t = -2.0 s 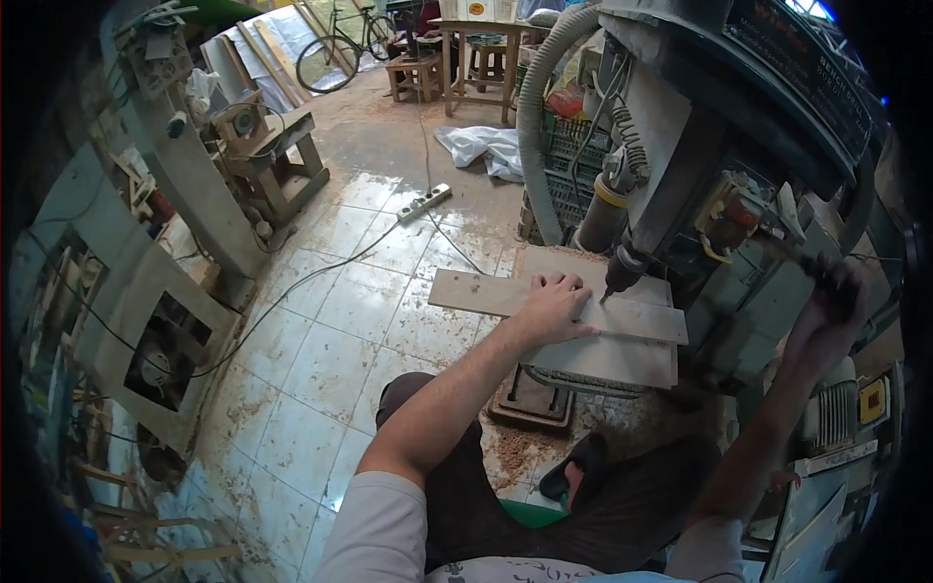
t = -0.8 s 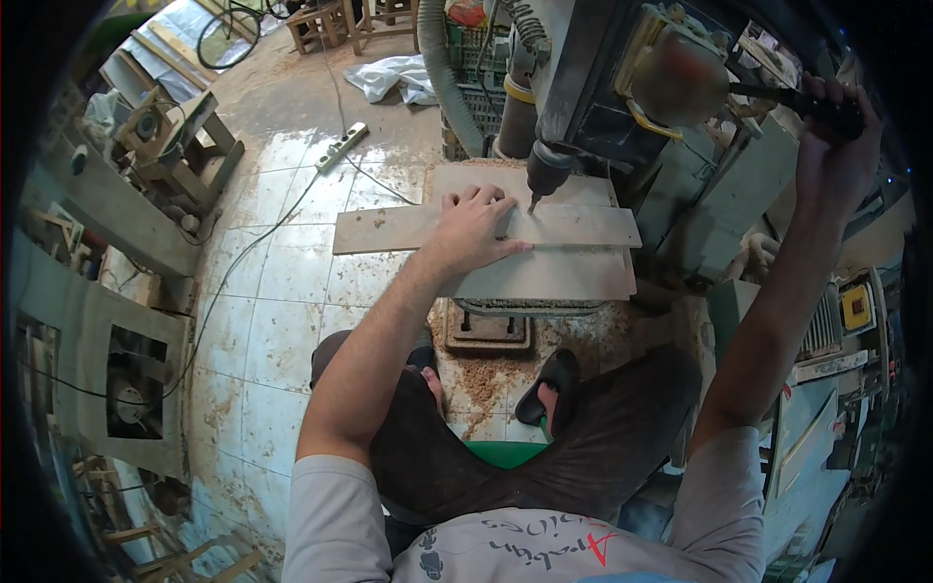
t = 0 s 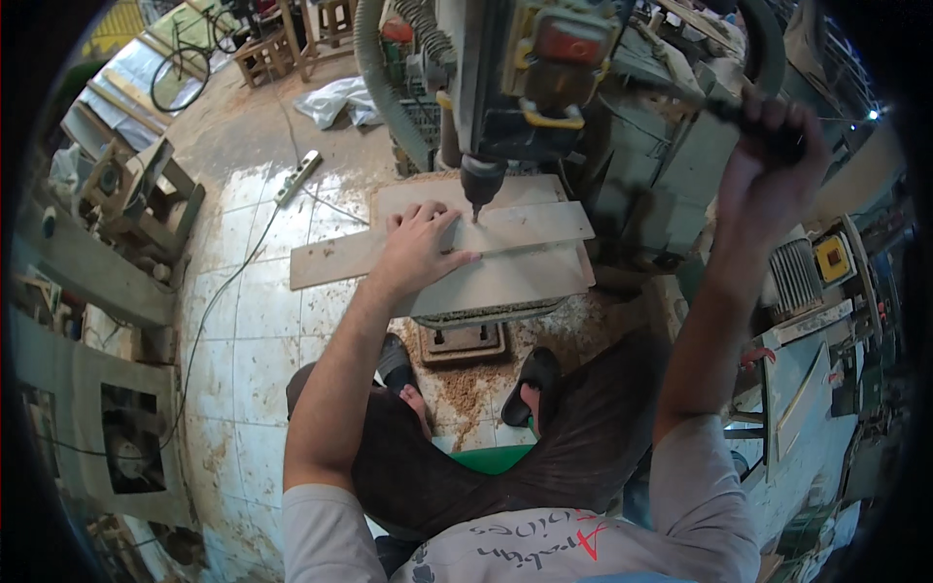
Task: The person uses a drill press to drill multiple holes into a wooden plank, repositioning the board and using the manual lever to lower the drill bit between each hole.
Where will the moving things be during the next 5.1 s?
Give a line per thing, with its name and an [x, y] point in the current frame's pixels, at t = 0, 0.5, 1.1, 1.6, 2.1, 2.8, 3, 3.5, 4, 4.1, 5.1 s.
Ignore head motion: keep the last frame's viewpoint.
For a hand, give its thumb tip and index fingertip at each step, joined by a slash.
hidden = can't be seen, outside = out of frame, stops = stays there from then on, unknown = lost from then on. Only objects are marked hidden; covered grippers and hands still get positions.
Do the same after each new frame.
long wooden plank: [443, 242] [460, 232] [452, 235] [453, 232] [450, 236] [447, 236] [446, 242] [464, 238] [462, 256] [466, 255] [427, 247]
drill press feed lever with black grip: [736, 117] [703, 153] [682, 154] [680, 154] [609, 120] [642, 28] outside outside outside outside hidden
left hand: [475, 262]/[458, 216] [470, 259]/[456, 212] [459, 261]/[445, 215] [459, 261]/[446, 213] [441, 256]/[431, 218] [447, 253]/[433, 223] [449, 255]/[433, 217] [461, 260]/[445, 216] [474, 280]/[457, 232] [474, 279]/[459, 231] [485, 281]/[462, 233]
right hand: [815, 120]/[792, 120] [797, 157]/[773, 156] [777, 156]/[751, 158] [784, 160]/[758, 156] [768, 143]/[751, 145] [790, 152]/[805, 141] [774, 158]/[786, 139] [691, 142]/[684, 138] [569, 233]/[555, 200] [573, 236]/[558, 201] [582, 214]/[592, 212]

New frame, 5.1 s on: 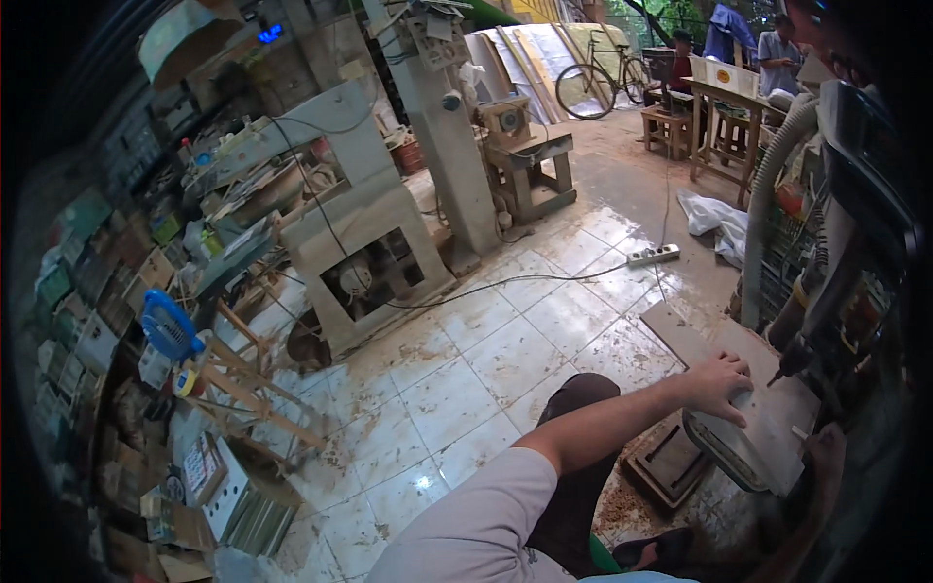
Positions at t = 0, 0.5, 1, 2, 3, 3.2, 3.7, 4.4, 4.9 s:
long wooden plank: [725, 379] [720, 382] [722, 382] [731, 394] [733, 397] [731, 397] [728, 387] [716, 365] [704, 355]
small pale stick: [800, 434] [779, 425] [769, 407] [775, 400] [810, 422] [806, 435] [807, 432] hidden hidden
left hand: [736, 430]/[747, 389] [736, 427]/[745, 388] [736, 422]/[748, 382] [730, 429]/[747, 382] [732, 449]/[743, 429] [731, 431]/[750, 401] [728, 415]/[745, 389] [728, 400]/[738, 370] [729, 393]/[735, 365]
right hand: [813, 438]/[819, 442] [783, 435]/[786, 430] [774, 421]/[779, 417] [776, 408]/[780, 409] [811, 428]/[814, 431] [803, 442]/[806, 448] [805, 439]/[808, 441] [786, 437]/[794, 427] [782, 427]/[784, 426]

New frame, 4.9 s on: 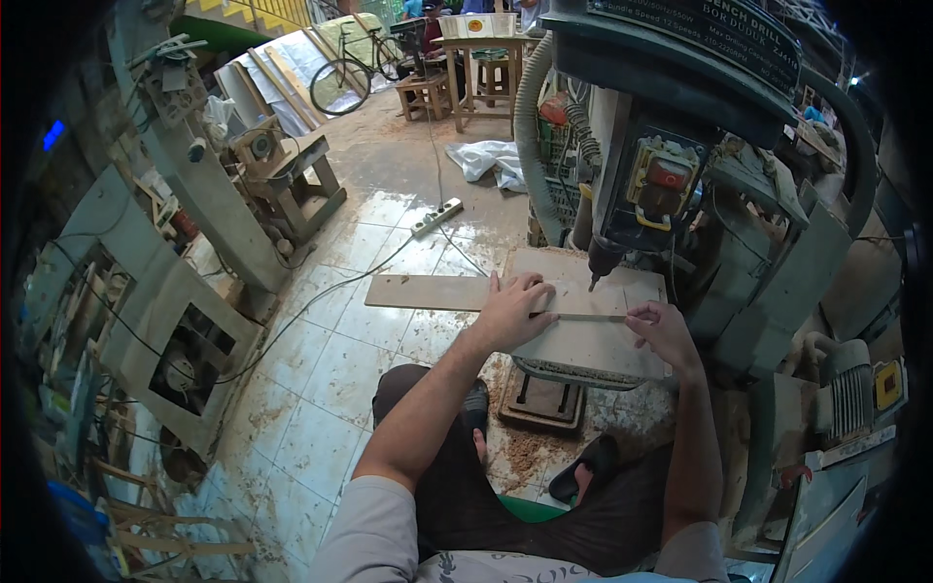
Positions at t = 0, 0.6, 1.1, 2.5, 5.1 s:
long wooden plank: [507, 296] [504, 296] [505, 296] [491, 294] [471, 308]
right hand: [629, 322]/[632, 318] [629, 319]/[630, 319] [628, 318]/[629, 318] [700, 259]/[690, 256] [857, 202]/[841, 165]

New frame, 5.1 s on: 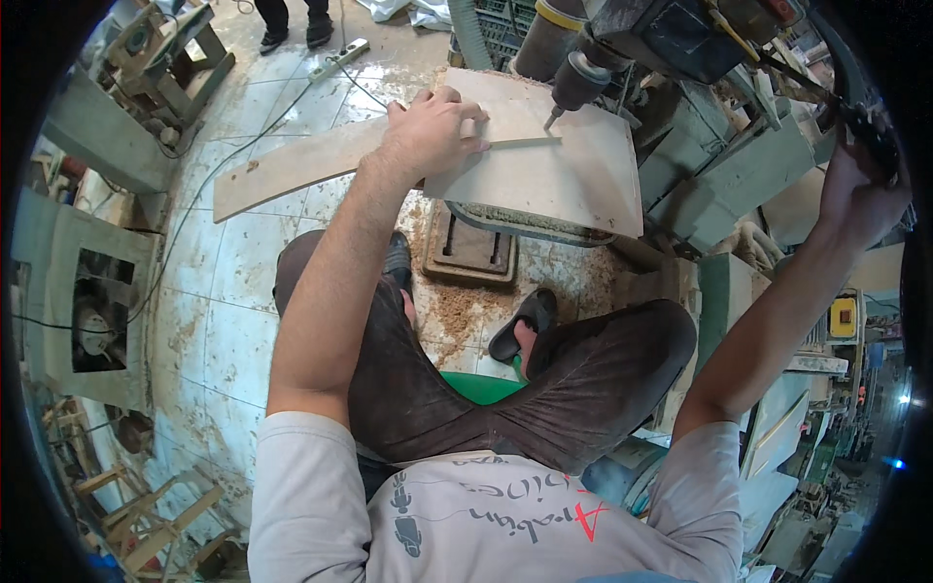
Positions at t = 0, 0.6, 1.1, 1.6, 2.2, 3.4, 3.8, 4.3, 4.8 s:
long wooden plank: [386, 146] [387, 143] [388, 141] [379, 144] [385, 143] [386, 145] [390, 144] [390, 145] [405, 143]
drill press feed lever with black grip: [853, 124] [841, 150] [828, 168] [833, 122] [836, 145] [824, 162] [829, 60] hidden hidden
left hand: [482, 148]/[474, 119] [486, 149]/[482, 121] [488, 153]/[484, 125] [484, 153]/[480, 126] [484, 154]/[481, 123] [487, 153]/[484, 124] [482, 151]/[480, 121] [471, 157]/[472, 128] [473, 168]/[480, 135]

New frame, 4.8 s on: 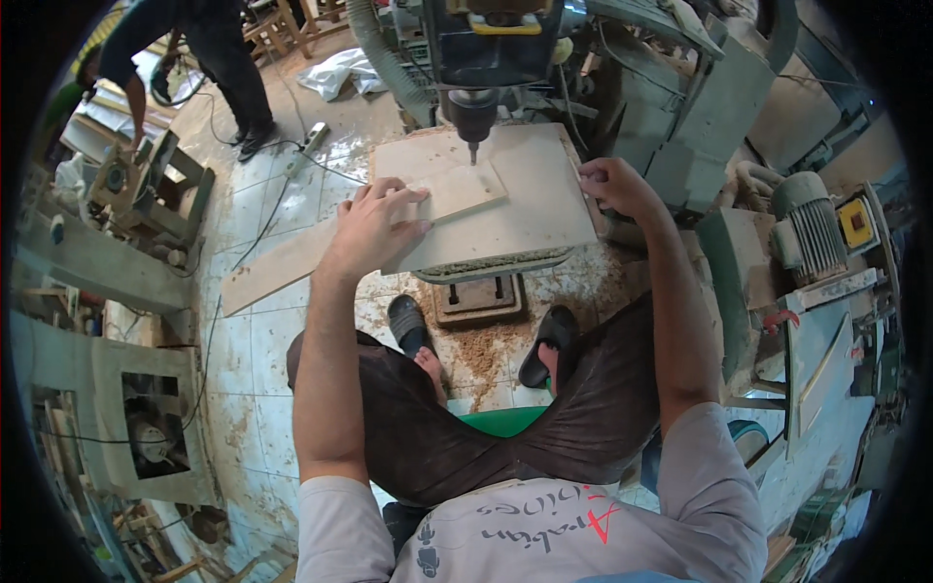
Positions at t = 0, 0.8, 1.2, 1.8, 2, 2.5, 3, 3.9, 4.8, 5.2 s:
long wooden plank: [360, 230] [357, 233] [360, 230] [359, 234] [361, 229] [362, 227] [403, 209] [422, 213] [429, 211] [430, 212]
small pale stick: hidden [556, 148] [500, 174] [514, 168] [569, 153] hidden hidden hidden hidden hidden
left hand: [424, 231]/[423, 198] [426, 230]/[424, 199] [428, 229]/[425, 197] [426, 231]/[423, 199] [428, 233]/[427, 201] [431, 238]/[432, 201] [397, 225]/[390, 184] [411, 209]/[409, 202] stops
right hand: [579, 184]/[579, 175] [572, 160]/[580, 153] [509, 181]/[515, 174] [519, 176]/[523, 167] [574, 157]/[580, 151] [571, 160]/[575, 156] [549, 194]/[551, 176] [590, 193]/[591, 178] [590, 202]/[590, 187] [590, 202]/[589, 188]

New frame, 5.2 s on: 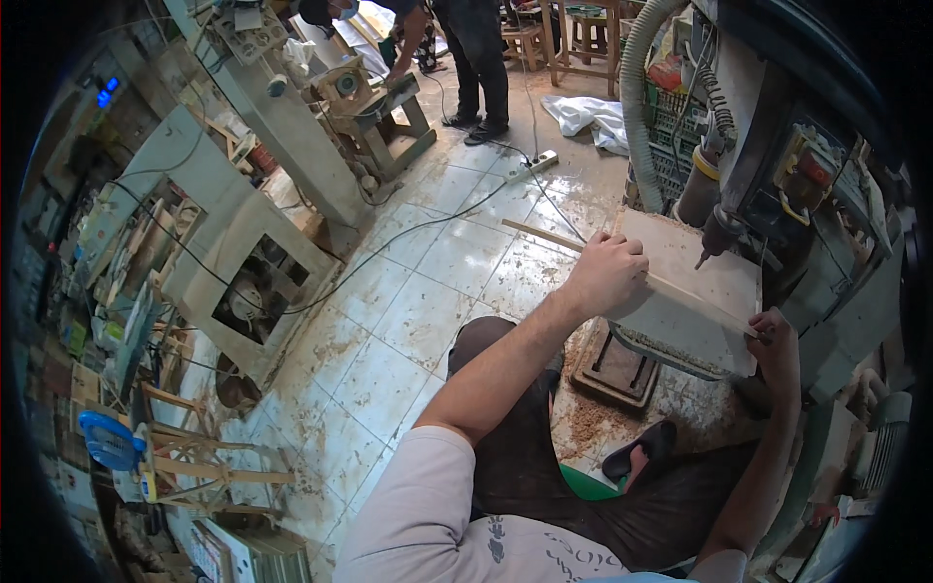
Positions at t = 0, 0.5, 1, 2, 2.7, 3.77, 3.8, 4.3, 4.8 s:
long wooden plank: [644, 286] [643, 285] [659, 281] [716, 358] [665, 298] [634, 316] [633, 316] [621, 303] [610, 300]
left hand: [632, 277]/[637, 274] [631, 278]/[635, 273] [636, 283]/[642, 266] [665, 392]/[658, 375] [636, 379]/[647, 365] [580, 216]/[591, 223] [581, 214]/[591, 226] [565, 199]/[591, 197] [538, 202]/[552, 194]
right hand: [754, 342]/[759, 331] [752, 344]/[759, 333] [776, 329]/[783, 316] [763, 357]/[768, 323] [648, 429]/[638, 393] [650, 394]/[649, 386] [650, 393]/[649, 384] [641, 372]/[638, 362] [651, 357]/[651, 343]

